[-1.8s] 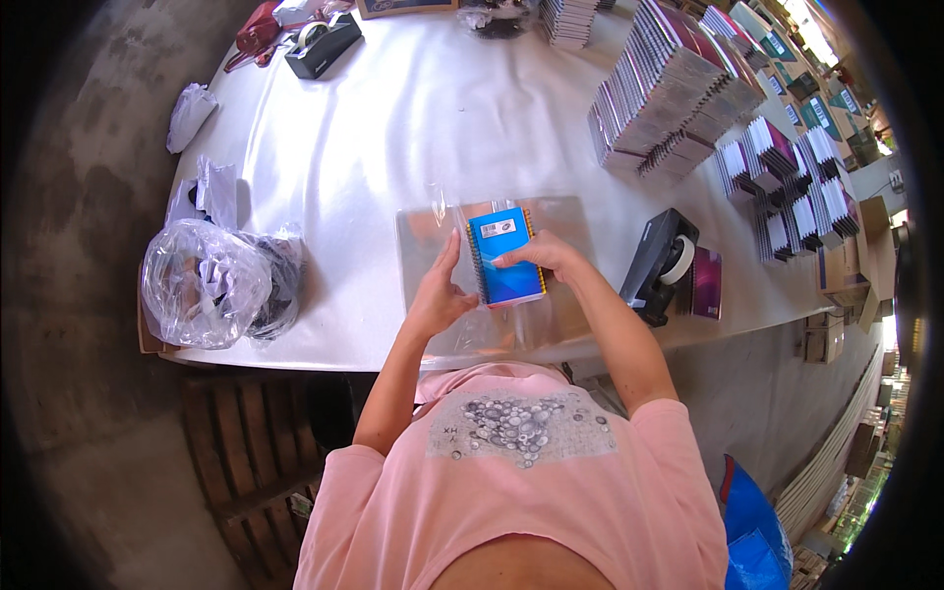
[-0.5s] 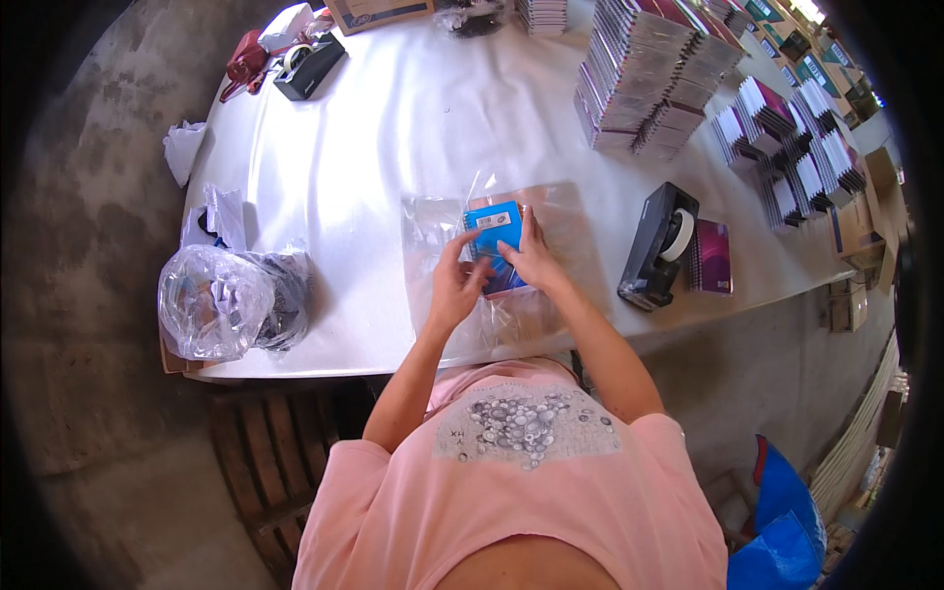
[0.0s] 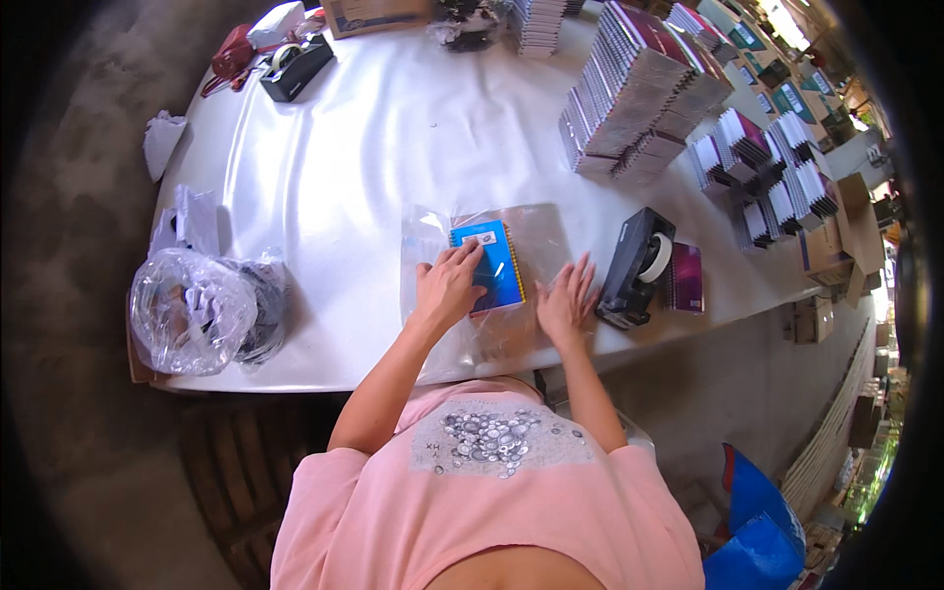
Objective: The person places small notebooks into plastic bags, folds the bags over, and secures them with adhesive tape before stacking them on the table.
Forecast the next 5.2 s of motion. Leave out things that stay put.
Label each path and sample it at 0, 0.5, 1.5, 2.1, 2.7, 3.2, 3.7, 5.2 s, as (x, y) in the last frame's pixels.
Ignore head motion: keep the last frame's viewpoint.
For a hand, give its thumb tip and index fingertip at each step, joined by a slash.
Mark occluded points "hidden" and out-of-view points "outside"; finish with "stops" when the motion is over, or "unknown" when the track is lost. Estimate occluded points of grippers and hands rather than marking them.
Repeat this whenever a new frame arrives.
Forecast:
left hand: (477, 292)/(479, 248) (482, 291)/(487, 246) (476, 293)/(497, 257) (479, 299)/(498, 263) (491, 300)/(495, 247) (510, 310)/(506, 234) (497, 274)/(482, 243) (484, 281)/(479, 241)
right hand: (538, 281)/(569, 258) (543, 281)/(565, 260) (509, 233)/(516, 217) (508, 201)/(483, 167) (515, 270)/(510, 264) (504, 273)/(501, 264) (496, 272)/(462, 222) (630, 317)/(637, 311)

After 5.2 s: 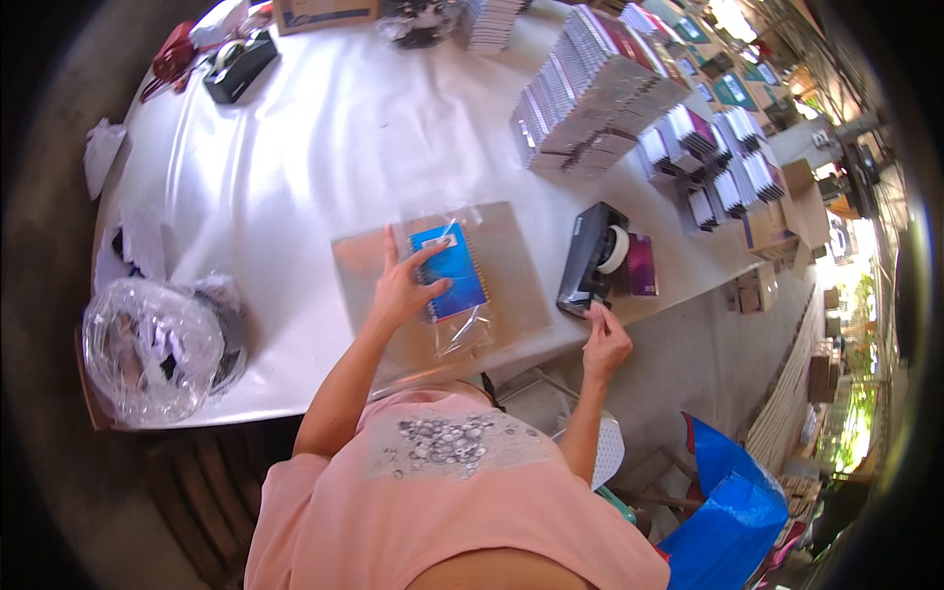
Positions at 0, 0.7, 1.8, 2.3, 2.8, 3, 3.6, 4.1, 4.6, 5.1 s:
left hand: (446, 284)/(437, 244) (453, 285)/(440, 242) (444, 306)/(416, 255) (425, 315)/(433, 280) (424, 313)/(441, 269) (431, 265)/(437, 232) (431, 253)/(446, 217) (441, 295)/(452, 254) (414, 338)/(447, 286) (404, 335)/(446, 285)
right hand: (591, 308)/(597, 301) (443, 270)/(458, 192) (505, 279)/(505, 255) (470, 326)/(484, 271) (476, 302)/(460, 280) (475, 298)/(457, 284) (471, 297)/(458, 285) (468, 295)/(456, 283) (601, 288)/(613, 282) (602, 304)/(602, 298)

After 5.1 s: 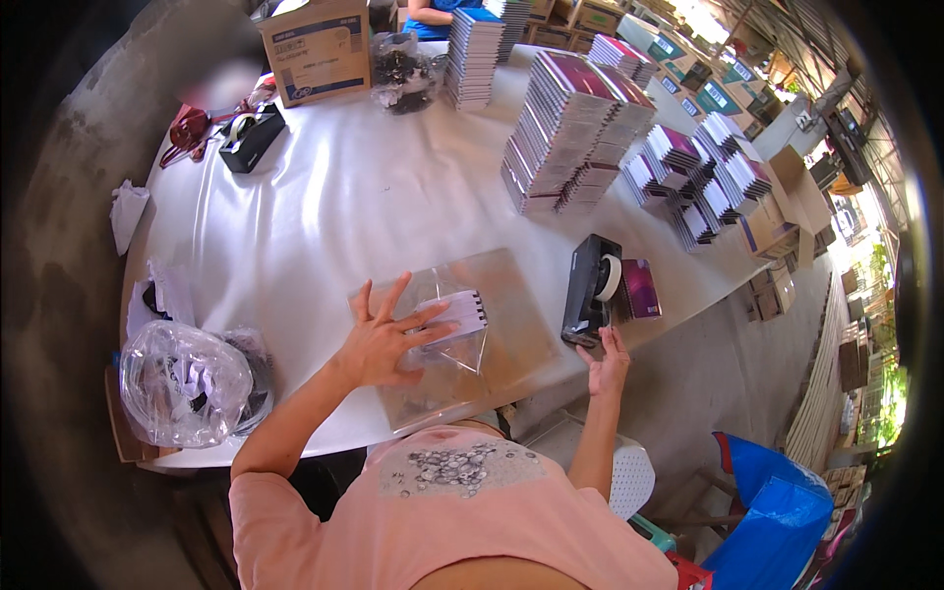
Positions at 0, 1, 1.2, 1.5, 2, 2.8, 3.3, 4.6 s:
left hand: (415, 377)/(448, 329) (403, 378)/(452, 335) (404, 379)/(455, 335) (429, 362)/(455, 335) (436, 305)/(426, 284) (437, 275)/(431, 265) (442, 272)/(435, 273) (440, 346)/(451, 323)
right hand: (604, 330)/(604, 325) (445, 315)/(421, 249) (449, 309)/(425, 243) (511, 329)/(488, 286) (459, 312)/(462, 293) (451, 310)/(446, 295) (453, 308)/(449, 298) (604, 319)/(605, 318)

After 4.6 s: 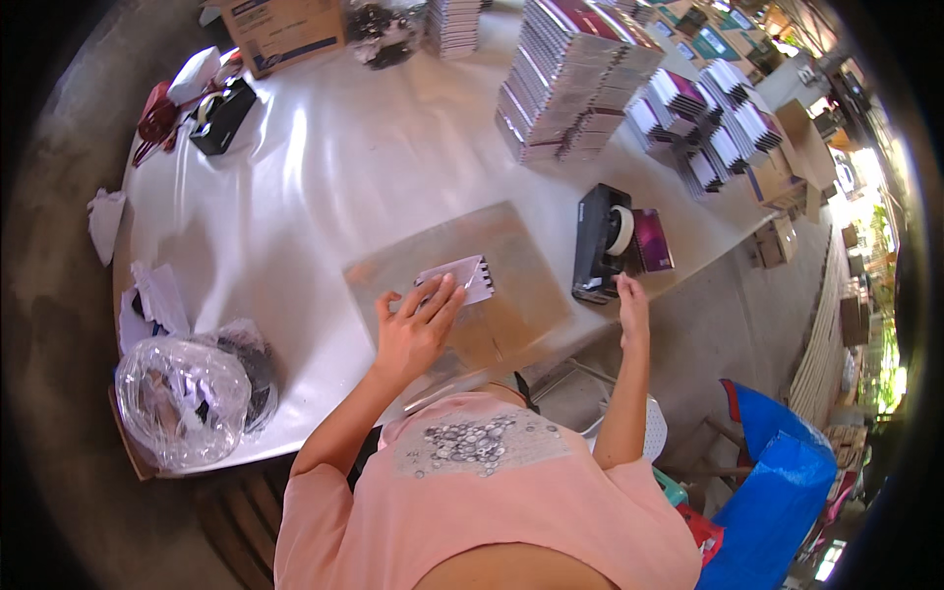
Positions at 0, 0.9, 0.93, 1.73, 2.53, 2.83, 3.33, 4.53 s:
stack of small blue spiral notebooks: (454, 285) (455, 282) (455, 282) (458, 282) (473, 274) (456, 300) (458, 285) (459, 289)
clear plastic wrapper: (454, 285) (455, 282) (455, 282) (458, 282) (471, 283) (459, 307) (461, 293) (463, 297)
left hand: (446, 314)/(457, 290) (445, 312)/(457, 289) (445, 312)/(458, 289) (449, 314)/(464, 289) (475, 293)/(446, 215) (444, 336)/(420, 290) (455, 333)/(411, 285) (476, 338)/(471, 314)
right hand: (617, 273)/(617, 272) (616, 313)/(621, 316) (618, 315)/(622, 316) (464, 292)/(455, 312) (427, 369)/(430, 361) (468, 323)/(453, 272) (493, 319)/(482, 261) (493, 311)/(485, 297)

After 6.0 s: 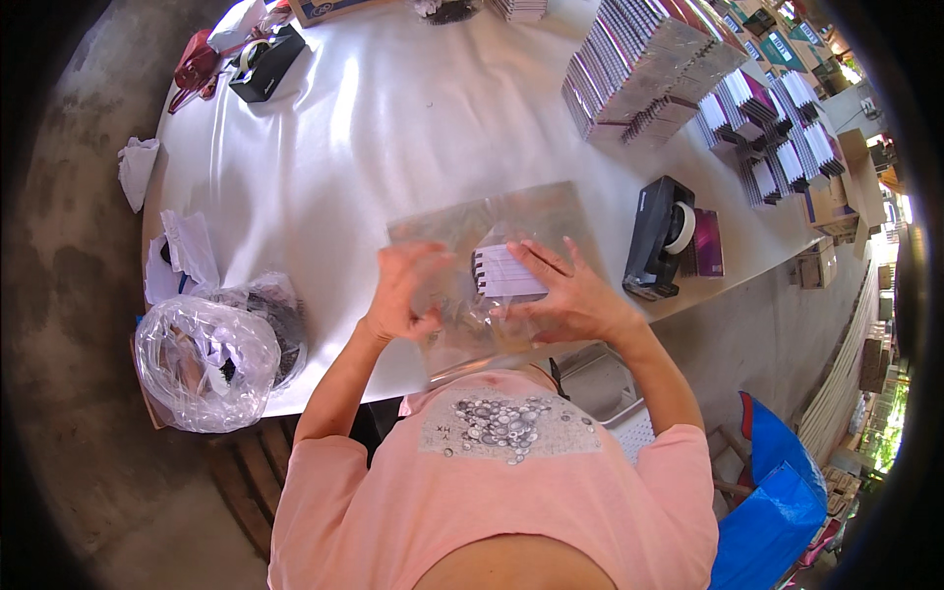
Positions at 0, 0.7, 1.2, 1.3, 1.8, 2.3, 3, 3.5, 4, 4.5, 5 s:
left hand: (427, 298)/(432, 244) (462, 316)/(512, 281) (471, 310)/(517, 269) (467, 310)/(518, 272) (457, 309)/(515, 270) (450, 315)/(518, 274) (453, 313)/(523, 280) (452, 327)/(526, 280) (460, 318)/(520, 274) (536, 285)/(533, 272) (493, 314)/(507, 244)
right hand: (543, 341)/(501, 311) (538, 338)/(507, 305) (547, 327)/(515, 331) (548, 329)/(525, 324) (594, 171)/(592, 153) (664, 264)/(657, 270) (651, 283)/(657, 272) (531, 265)/(545, 182) (526, 301)/(514, 296) (541, 296)/(554, 231) (546, 280)/(528, 259)

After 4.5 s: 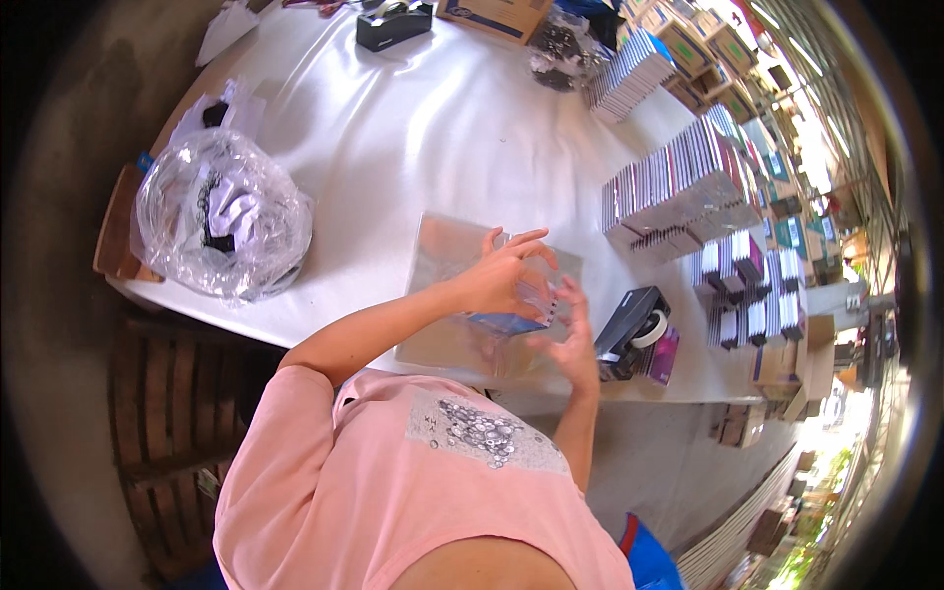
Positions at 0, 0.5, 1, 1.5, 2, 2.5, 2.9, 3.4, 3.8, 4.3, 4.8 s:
left hand: (532, 318)/(535, 306) (492, 323)/(531, 273) (498, 321)/(516, 296) (509, 319)/(521, 301) (538, 284)/(541, 271) (515, 289)/(517, 282) (511, 319)/(531, 240) (482, 320)/(517, 309) (488, 316)/(519, 304) (483, 315)/(515, 306) (493, 319)/(524, 302)
right hand: (532, 329)/(565, 284) (541, 319)/(535, 295) (533, 314)/(535, 313) (567, 284)/(585, 277) (522, 297)/(582, 253) (526, 295)/(533, 275) (530, 301)/(531, 291) (609, 354)/(623, 341) (630, 354)/(617, 358) (620, 380)/(620, 374) (605, 387)/(611, 388)

